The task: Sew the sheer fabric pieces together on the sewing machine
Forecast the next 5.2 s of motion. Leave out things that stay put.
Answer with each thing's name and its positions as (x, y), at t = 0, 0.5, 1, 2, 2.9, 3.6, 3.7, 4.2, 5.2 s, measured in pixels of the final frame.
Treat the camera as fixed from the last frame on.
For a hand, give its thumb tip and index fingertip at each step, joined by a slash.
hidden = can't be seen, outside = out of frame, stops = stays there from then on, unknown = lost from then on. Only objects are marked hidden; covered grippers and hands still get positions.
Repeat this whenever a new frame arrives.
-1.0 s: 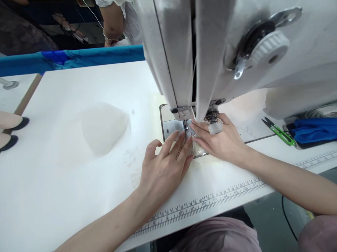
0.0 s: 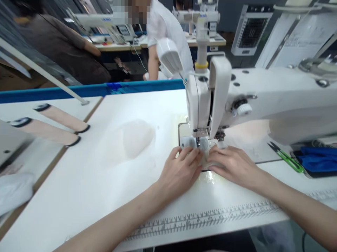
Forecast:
sheer pale pink fabric piece: (205, 155) (203, 155) (204, 151) (200, 151) stops
left hand: (200, 164)/(204, 154) (195, 153)/(201, 154) (199, 149)/(202, 157) (196, 161)/(202, 154) (198, 160)/(200, 152) (195, 155)/(201, 148) (195, 154)/(201, 147) (195, 154)/(201, 146) (197, 154)/(199, 147)
right hand: (210, 166)/(209, 162) (205, 160)/(201, 151) (209, 147)/(205, 148) (209, 153)/(206, 156) (204, 158)/(202, 152) (205, 153)/(203, 149) (205, 153)/(203, 149) (203, 155)/(203, 148) (212, 159)/(202, 161)

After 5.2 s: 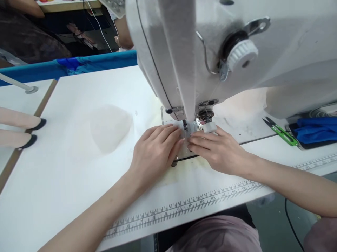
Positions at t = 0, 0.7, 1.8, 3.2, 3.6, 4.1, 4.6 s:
sheer pale pink fabric piece: (186, 134) (188, 134) (184, 132) (187, 132) (185, 131) (184, 129) (183, 126)
left hand: (184, 141)/(186, 133) (190, 148)/(188, 135) (190, 154)/(186, 144) (186, 147)/(189, 139) (187, 153)/(188, 145) (187, 148)/(186, 138) (184, 141)/(184, 131)
right hand: (202, 145)/(190, 147) (203, 137)/(194, 137) (200, 137)/(189, 137) (196, 143)/(190, 139) (201, 141)/(189, 140) (202, 137)/(189, 136) (203, 136)/(195, 137)

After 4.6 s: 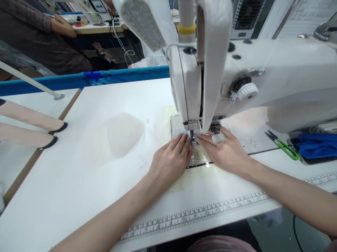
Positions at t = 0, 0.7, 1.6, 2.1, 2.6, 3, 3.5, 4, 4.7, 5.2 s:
sheer pale pink fabric piece: (190, 136) (180, 146) (119, 136) (124, 134) stops
sheer pale pink fabric piece: hidden hidden hidden hidden (244, 119) (245, 121) (258, 183) (214, 176) outside outside
left hand: (191, 149)/(191, 140) (168, 157)/(169, 166) (102, 117)/(106, 118) (79, 110)/(90, 108) unknown
right hand: (208, 145)/(201, 146) (197, 166)/(184, 146) (122, 119)/(126, 123) (137, 125)/(133, 116) (244, 149)/(233, 147) (265, 123)/(254, 124) (245, 171)/(259, 175) (227, 178)/(228, 178) outside outside

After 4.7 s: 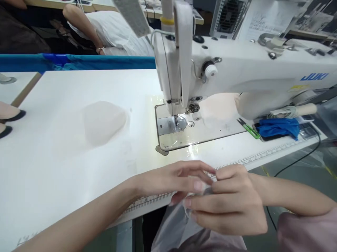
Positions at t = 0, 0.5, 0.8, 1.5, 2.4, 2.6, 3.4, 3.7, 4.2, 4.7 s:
sheer pale pink fabric piece: (182, 213) (198, 195) (180, 180) (177, 166) (181, 151) (181, 151) (181, 152) (178, 152) (179, 151) (184, 148)
left hand: (210, 192)/(217, 174) (185, 185)/(178, 189) (181, 160)/(169, 166) (177, 153)/(171, 146) (175, 141)/(174, 143) (175, 141)/(174, 144) (177, 142)/(176, 143) (178, 142)/(181, 135) (175, 144)/(173, 144) (181, 149)/(183, 141)
right hand: (202, 215)/(197, 217) (219, 237)/(212, 232) (205, 197)/(196, 199) (180, 149)/(178, 148) (185, 139)/(182, 136) (185, 140)/(181, 138) (186, 140)/(181, 141) (186, 150)/(185, 150) (182, 137)/(180, 140) (182, 131)/(181, 132)

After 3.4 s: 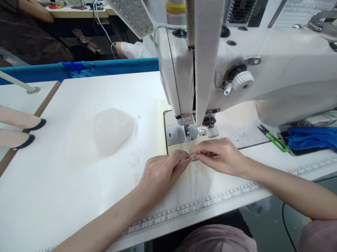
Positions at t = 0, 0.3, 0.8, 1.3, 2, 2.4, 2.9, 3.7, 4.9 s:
sheer pale pink fabric piece: (193, 174) (190, 176) (191, 168) (196, 164) (195, 163) (194, 157) (193, 151) stops
left hand: (188, 159)/(186, 159) (189, 159)/(193, 151) (185, 157)/(183, 157) (192, 164)/(194, 154) (189, 162)/(190, 162) (188, 155)/(196, 145) (188, 153)/(194, 142) (189, 151)/(192, 140) (181, 153)/(186, 161)
right hand: (199, 155)/(193, 157) (199, 168)/(197, 169) (193, 150)/(191, 153) (193, 142)/(192, 142) (186, 156)/(181, 137) (195, 149)/(193, 137) (195, 144)/(197, 138) (196, 142)/(196, 134) (204, 152)/(198, 152)

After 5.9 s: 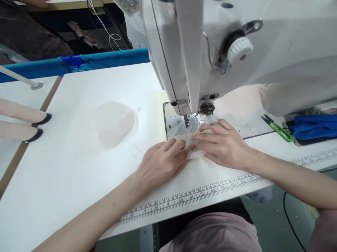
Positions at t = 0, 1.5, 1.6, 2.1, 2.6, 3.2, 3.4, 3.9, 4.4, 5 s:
sheer pale pink fabric piece: (192, 143) (190, 137) (191, 136) (189, 132) (189, 131) (188, 129) stops
left hand: (188, 153)/(186, 154) (184, 152)/(196, 143) (184, 153)/(195, 143) (184, 146)/(192, 136) (183, 146)/(190, 136) (184, 142)/(189, 132) (183, 140)/(188, 131) (181, 136)/(189, 127) (187, 143)/(181, 124) (176, 138)/(191, 132)
right hand: (201, 144)/(200, 149) (199, 141)/(196, 146) (199, 141)/(196, 146) (198, 135)/(195, 139) (198, 135)/(192, 136) (199, 133)/(193, 134) (199, 131)/(191, 132) (199, 129)/(192, 129) (202, 128)/(192, 128) (203, 137)/(191, 137)

